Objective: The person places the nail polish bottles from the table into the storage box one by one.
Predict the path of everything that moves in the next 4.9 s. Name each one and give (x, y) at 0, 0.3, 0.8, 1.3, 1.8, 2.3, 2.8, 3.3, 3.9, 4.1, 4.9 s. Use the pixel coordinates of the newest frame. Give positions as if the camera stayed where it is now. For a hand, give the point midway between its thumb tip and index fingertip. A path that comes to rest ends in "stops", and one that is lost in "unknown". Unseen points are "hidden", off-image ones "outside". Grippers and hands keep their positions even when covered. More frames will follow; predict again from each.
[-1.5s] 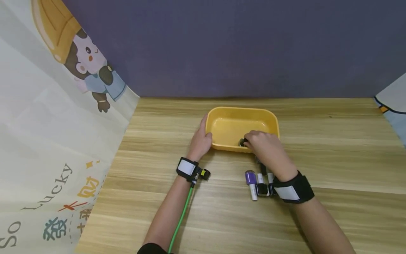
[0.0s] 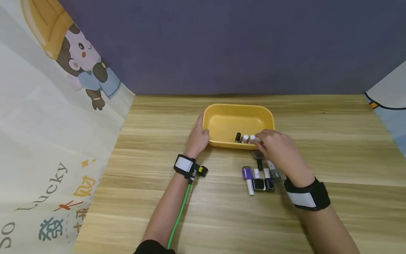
silver glitter nail polish bottle: (274, 173) (274, 173) (274, 173) (274, 173) (275, 174) (280, 175) (281, 169) (281, 161) (285, 150) (286, 147) (284, 131)
right hand: (259, 144) (265, 147) (274, 153) (273, 164) (272, 165) (275, 165) (279, 160) (285, 157) (294, 146) (294, 142) (294, 128)

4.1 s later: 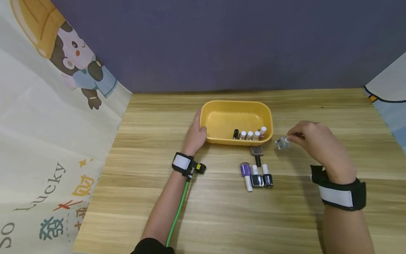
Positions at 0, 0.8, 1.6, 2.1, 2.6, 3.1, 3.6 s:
silver glitter nail polish bottle: (283, 143) (281, 127) (271, 123) (269, 120) (267, 121) (264, 124) hidden
right hand: (292, 138) (291, 124) (281, 119) (279, 117) (276, 117) (271, 120) unknown

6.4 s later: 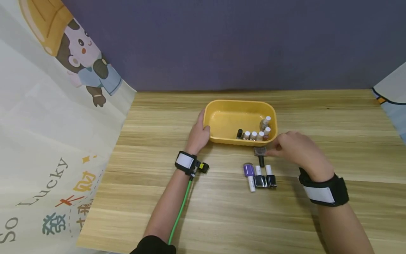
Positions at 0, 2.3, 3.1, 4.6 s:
dark navy nail polish bottle with white cap: (271, 179) (275, 184) (267, 171) (261, 123)
right hand: (272, 157) (274, 175) (270, 167) (272, 123)

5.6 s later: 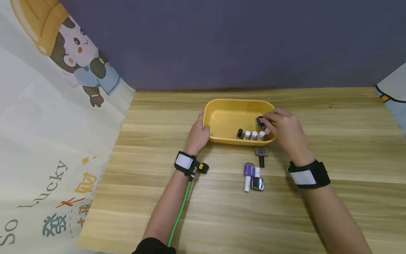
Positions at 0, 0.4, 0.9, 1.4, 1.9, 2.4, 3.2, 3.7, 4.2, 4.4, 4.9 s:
right hand: (266, 119) (263, 122) (261, 124) (263, 121) (263, 124) (258, 133) (263, 147) (272, 162) (266, 165) (268, 165) (270, 165)

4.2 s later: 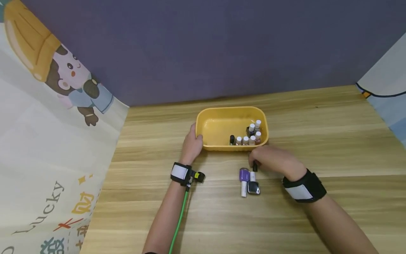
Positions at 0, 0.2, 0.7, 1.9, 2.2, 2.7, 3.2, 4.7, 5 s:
brown glitter nail polish bottle with black cap: (254, 163) (255, 164) (256, 164) (259, 165) (259, 164) (262, 158) (263, 152) (256, 127) (253, 126)
right hand: (257, 168) (260, 168) (262, 168) (263, 172) (263, 171) (265, 164) (265, 154) (256, 128) (253, 127)

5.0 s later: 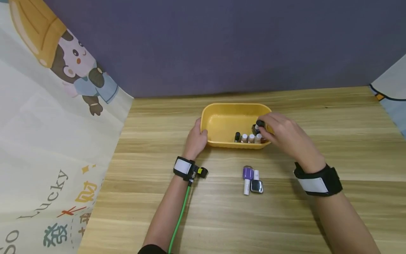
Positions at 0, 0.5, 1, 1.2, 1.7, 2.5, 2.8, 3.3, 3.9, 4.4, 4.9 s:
brown glitter nail polish bottle with black cap: (261, 124) (260, 121) (259, 122) (258, 123) (257, 125) (256, 128) (255, 128) (252, 130) stops
right hand: (261, 125) (259, 123) (257, 124) (255, 125) (254, 127) (253, 128) (254, 127) (250, 134) (248, 155) (249, 168) (249, 178)

